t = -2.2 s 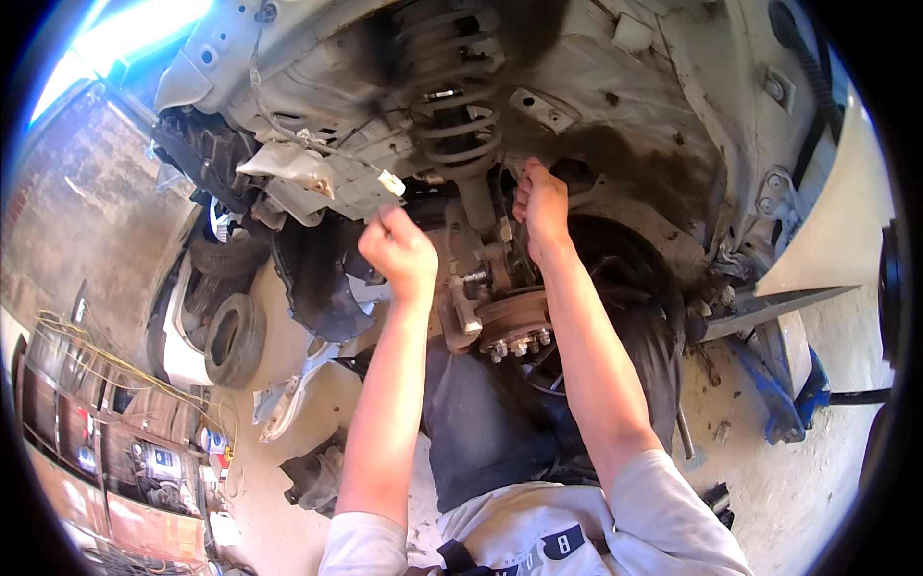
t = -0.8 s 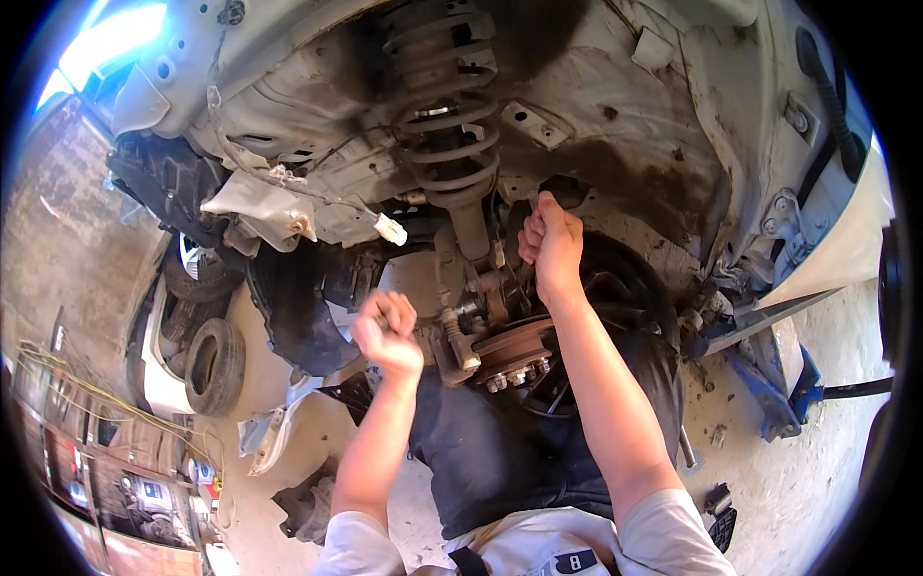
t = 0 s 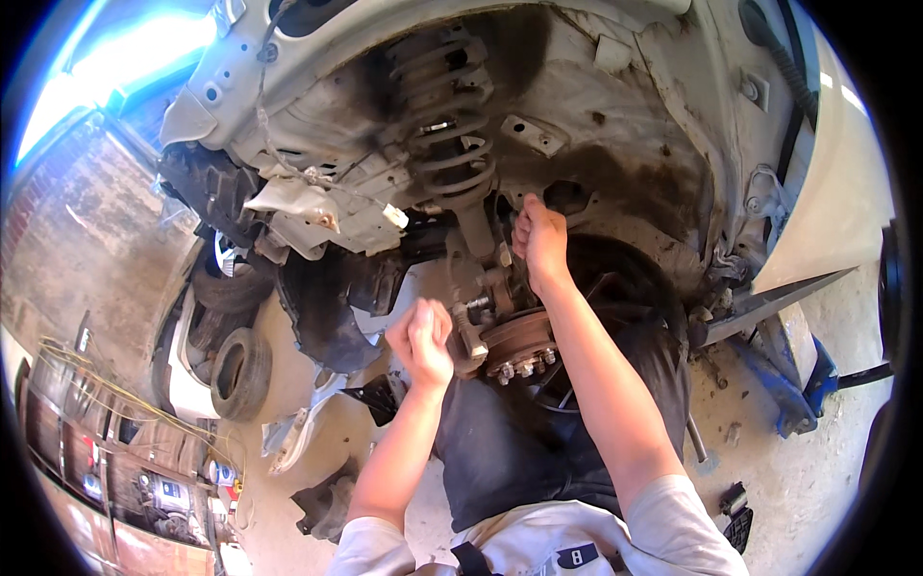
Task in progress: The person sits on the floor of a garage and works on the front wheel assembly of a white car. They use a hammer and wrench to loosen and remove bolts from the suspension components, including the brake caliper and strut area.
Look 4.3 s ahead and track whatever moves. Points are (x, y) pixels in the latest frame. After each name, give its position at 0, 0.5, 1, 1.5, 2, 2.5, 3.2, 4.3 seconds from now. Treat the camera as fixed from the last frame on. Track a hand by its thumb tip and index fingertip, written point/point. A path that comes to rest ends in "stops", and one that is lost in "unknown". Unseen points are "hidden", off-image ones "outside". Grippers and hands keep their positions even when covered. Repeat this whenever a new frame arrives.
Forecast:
L-shaped steel socket wrench: (450, 310) (441, 310) (428, 280) (422, 278) (428, 306) (450, 303) (436, 296) (412, 291)
left hand: (423, 302)/(425, 336) (390, 241)/(402, 257) (393, 183)/(394, 197) (375, 196)/(395, 223) (373, 297)/(405, 318) (403, 305)/(427, 319) (388, 211)/(395, 228) (369, 207)/(387, 231)
right hand: (533, 195)/(535, 227) (535, 200)/(539, 230) (542, 212)/(546, 245) (536, 205)/(540, 243) (544, 204)/(547, 241) (540, 205)/(544, 241) (541, 206)/(546, 240) (546, 210)/(552, 248)

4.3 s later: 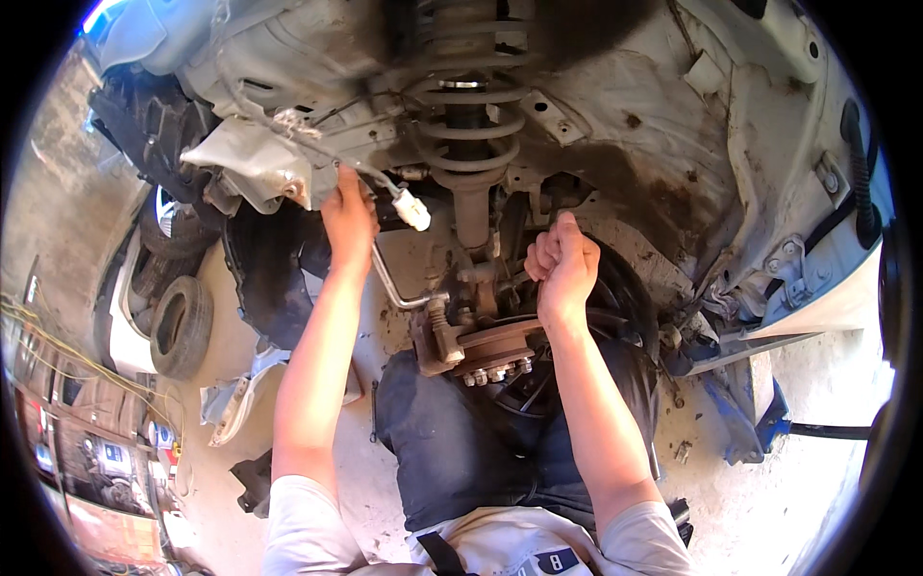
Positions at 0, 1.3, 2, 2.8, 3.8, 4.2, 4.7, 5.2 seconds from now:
L-shaped steel socket wrench: (384, 274) (427, 303) (398, 257) (384, 263) (419, 306) (421, 290) (391, 254) (399, 248)
dark metal spanner: (525, 279) (531, 285) (538, 290) (528, 285) (526, 285) (534, 296) (539, 298) (537, 284)
left hand: (346, 165)/(363, 198) (386, 241)/(411, 268) (375, 133)/(376, 154) (341, 157)/(360, 188) (379, 248)/(402, 276) (376, 193)/(378, 208) (371, 131)/(369, 150) (378, 145)/(385, 171)
right hand: (566, 214)/(563, 258) (569, 217)/(563, 261) (565, 228)/(560, 271) (565, 223)/(560, 270) (566, 219)/(560, 263) (564, 220)/(561, 265) (565, 241)/(560, 285) (563, 226)/(559, 273)

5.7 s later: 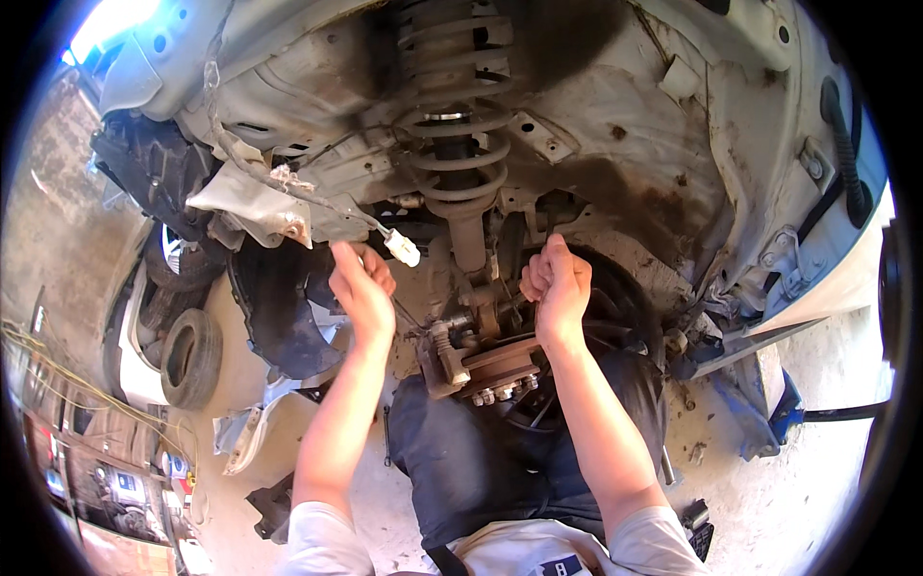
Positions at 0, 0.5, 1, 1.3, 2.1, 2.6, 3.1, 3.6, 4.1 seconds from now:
L-shaped steel socket wrench: (404, 312) (423, 333) (421, 329) (422, 319) (398, 287) (403, 286) (401, 312) (410, 323) (428, 325)
dark metal spanner: (521, 300) (523, 308) (530, 313) (533, 316) (532, 313) (521, 303) (521, 304) (521, 306) (528, 318)
left hand: (327, 244)/(365, 268) (365, 309)/(394, 329) (373, 239)/(391, 269) (380, 218)/(380, 241) (394, 187)/(382, 199) (365, 178)/(381, 210) (335, 244)/(366, 280) (344, 265)/(376, 297) (370, 253)/(395, 282)
right hand: (553, 237)/(553, 280) (557, 245)/(554, 290) (559, 245)/(558, 289) (562, 252)/(560, 294) (562, 255)/(560, 300) (566, 256)/(563, 302) (563, 246)/(559, 293) (563, 244)/(558, 289) (550, 259)/(541, 287)

